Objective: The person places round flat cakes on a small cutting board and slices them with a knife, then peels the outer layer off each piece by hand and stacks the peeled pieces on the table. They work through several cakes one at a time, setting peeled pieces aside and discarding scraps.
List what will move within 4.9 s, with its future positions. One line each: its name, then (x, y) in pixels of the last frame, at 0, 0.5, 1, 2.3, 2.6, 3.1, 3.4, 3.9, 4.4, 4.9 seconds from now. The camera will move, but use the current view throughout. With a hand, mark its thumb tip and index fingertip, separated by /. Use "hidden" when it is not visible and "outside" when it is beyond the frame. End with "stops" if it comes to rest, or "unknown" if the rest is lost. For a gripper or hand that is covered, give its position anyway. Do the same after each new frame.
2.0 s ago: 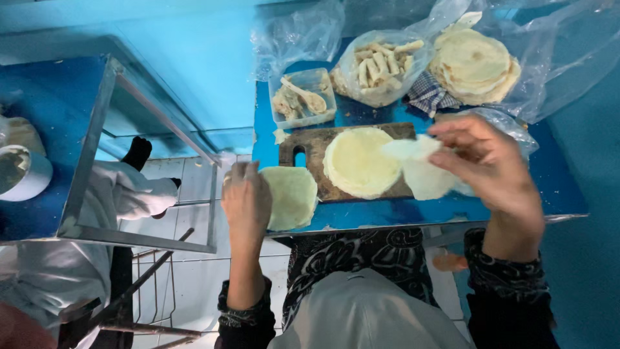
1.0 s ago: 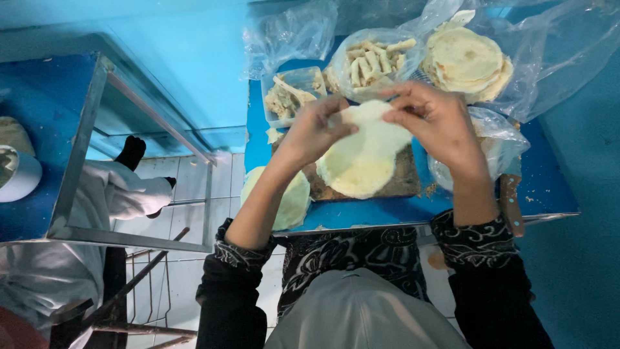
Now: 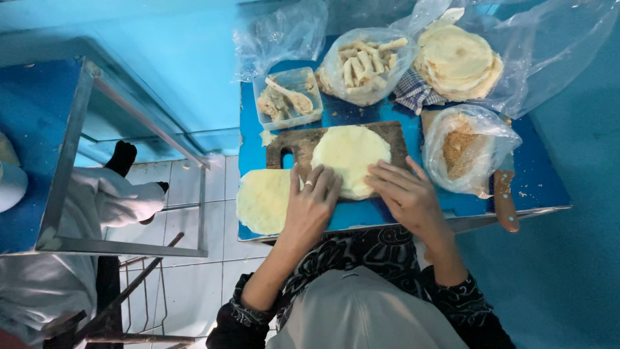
knife with wooden handle: (504, 179) (502, 177) (529, 185) (473, 191) (491, 205) (484, 210) (499, 229) (525, 224) (566, 225) (386, 182)
left hand: (330, 196)/(338, 174) (338, 200)/(342, 183) (338, 202)/(346, 183) (445, 197)/(443, 177) (448, 196)/(445, 178) (448, 189)/(442, 174) (447, 183)/(442, 169) (450, 181)/(442, 163) (433, 212)/(438, 183) (343, 207)/(344, 191)
right hand: (377, 189)/(369, 181) (500, 194)/(519, 175) (555, 217)/(552, 198) (483, 219)/(486, 202) (503, 236)/(502, 217) (499, 240)/(497, 223) (518, 262)/(516, 242) (549, 264)/(546, 244) (557, 266)/(580, 234) (400, 214)/(404, 182)

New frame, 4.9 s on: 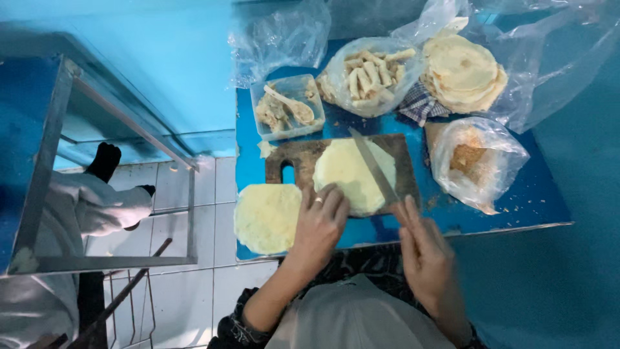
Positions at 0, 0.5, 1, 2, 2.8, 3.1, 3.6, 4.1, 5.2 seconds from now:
stack of pale flat wrappers: (355, 176) (357, 180) (356, 183) stops
knife with wooden handle: (390, 197) (385, 211) (378, 215) (369, 222) (366, 226) (365, 224) (365, 210) (364, 203) (366, 210)
left hand: (342, 217)/(343, 201) (344, 228)/(349, 211) (340, 226)/(346, 201) (321, 218)/(324, 184) (322, 186)/(347, 152) (330, 200)/(354, 161) (323, 187)/(359, 152) (330, 192)/(361, 157) (327, 198)/(351, 162)
right hand: (402, 227)/(407, 194) (397, 245)/(404, 213) (387, 246)/(392, 215) (377, 259)/(382, 227) (375, 262)/(377, 227) (368, 261)/(378, 224) (374, 244)/(376, 209) (380, 246)/(372, 207) (375, 245)/(376, 212)

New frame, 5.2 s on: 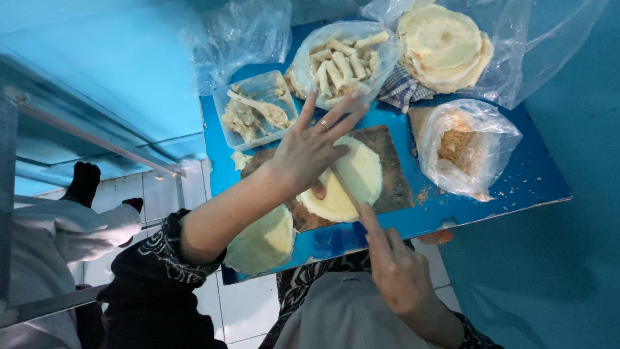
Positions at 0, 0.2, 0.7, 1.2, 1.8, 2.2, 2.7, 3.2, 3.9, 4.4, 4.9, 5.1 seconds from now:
stack of pale flat wrappers: (339, 179) (341, 182) (342, 184) (342, 180) (340, 166) (339, 165) (340, 168) (345, 169) (346, 171) stops
knife with wooden handle: (356, 206) (365, 209) (361, 210) (355, 200) (351, 183) (353, 183) (363, 196) (376, 206) (388, 214) (380, 209) (357, 190) (359, 195)
left hand: (315, 196)/(335, 155) (315, 198)/(338, 155) (318, 203)/(342, 157) (315, 194)/(340, 153) (315, 183)/(338, 138) (316, 182)/(337, 139) (317, 183)/(338, 140) (321, 186)/(344, 143) (321, 189)/(350, 141) (315, 196)/(348, 147) (316, 197)/(347, 150) (318, 193)/(352, 146)
right hand: (369, 240)/(366, 206) (377, 244)/(376, 209) (372, 246)/(372, 212) (375, 236)/(363, 202) (380, 223)/(365, 188) (383, 221)/(364, 187) (385, 228)/(373, 198) (393, 242)/(384, 212) (416, 254)/(409, 219) (397, 240)/(392, 210) (372, 225)/(363, 190) (376, 226)/(365, 190)

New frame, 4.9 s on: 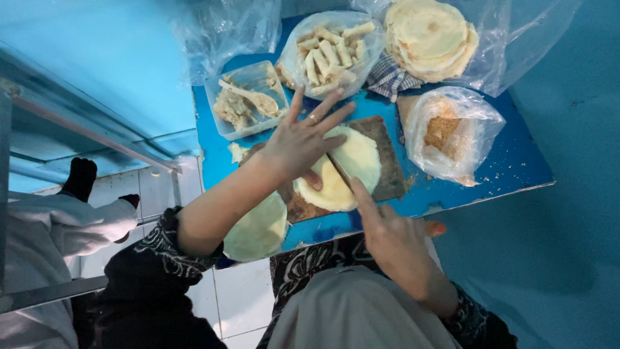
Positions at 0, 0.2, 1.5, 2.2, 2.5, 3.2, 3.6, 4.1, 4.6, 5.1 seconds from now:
stack of pale flat wrappers: (337, 169) (339, 167) (335, 162) (339, 158) (335, 157) (336, 157) (330, 164) (346, 123) (361, 144) (360, 146)
knife with wooden handle: (348, 179) (350, 184) (487, 153) (488, 156) stops
left hand: (309, 188)/(339, 142) (311, 185)/(344, 138) (305, 153)/(296, 134) (317, 150)/(311, 118) (315, 149)/(310, 132) (322, 153)/(318, 122) (326, 155)/(326, 113) (328, 129)/(330, 97) (355, 122)/(362, 98) (352, 128)/(349, 109)
right hand: (363, 214)/(354, 180) (367, 215)/(356, 180) (479, 172)/(488, 150) (450, 158)/(460, 143) (362, 139)/(375, 123) (353, 139)/(360, 103) (324, 172)/(320, 85) (364, 120)/(376, 65) (371, 155)/(378, 135) (372, 160)/(376, 146)

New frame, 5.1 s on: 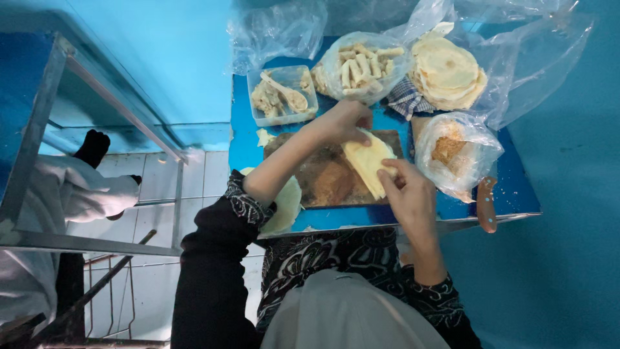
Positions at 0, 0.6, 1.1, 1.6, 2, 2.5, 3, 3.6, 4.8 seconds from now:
stack of pale flat wrappers: (370, 161) (369, 159) (362, 150) (341, 159) (342, 163) (385, 141) (343, 168) (349, 170) (342, 172)
knife with wooden handle: (486, 183) (486, 183) (486, 183) (486, 183) (486, 183) (493, 179) (496, 204) (412, 203) (396, 207)
left hand: (364, 145)/(364, 128) (353, 149)/(349, 130) (345, 151)/(341, 130) (331, 162)/(320, 142) (329, 163)/(318, 141) (382, 129)/(372, 109) (322, 176)/(309, 154) (339, 202)/(342, 149) (338, 176)/(340, 136)
right hand: (380, 173)/(385, 162) (371, 168)/(398, 136) (365, 163)/(388, 115) (358, 147)/(366, 113) (483, 188)/(508, 168) (490, 189)/(505, 174) (486, 240)/(511, 212) (417, 242)/(428, 209) (398, 244)/(409, 211)

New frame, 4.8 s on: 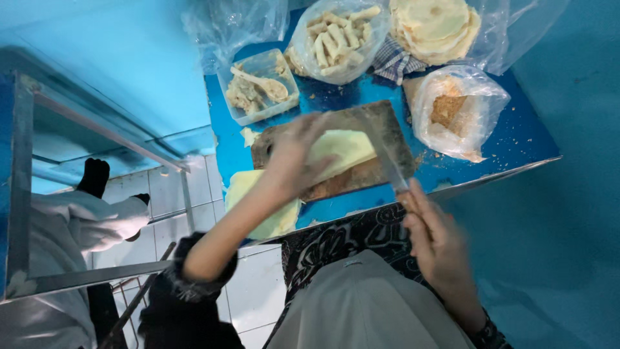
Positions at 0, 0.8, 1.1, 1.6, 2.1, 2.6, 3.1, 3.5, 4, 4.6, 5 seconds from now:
stack of pale flat wrappers: (338, 154) (343, 159) (343, 160) (340, 161) (340, 161) (339, 167) (336, 160) (338, 158) stops
knife with wooden handle: (399, 183) (364, 186) (360, 188) (358, 199) (360, 199) (355, 199) (355, 179) (355, 176) (353, 171) stops
left hand: (335, 159)/(328, 116) (317, 180)/(307, 161) (316, 184)/(307, 163) (296, 157)/(299, 121) (302, 150)/(307, 119) (318, 189)/(350, 161) (311, 176)/(346, 149) (317, 173)/(349, 147) (320, 167)/(338, 144) (319, 166)/(345, 149) (322, 171)/(346, 148)
right hand: (410, 216)/(416, 181) (376, 220)/(379, 185) (370, 226)/(373, 190) (370, 240)/(371, 204) (370, 241)/(372, 205) (364, 243)/(364, 206) (365, 218)/(366, 179) (363, 212)/(364, 178) (365, 213)/(360, 175) (364, 208)/(360, 175) (367, 202)/(361, 168)

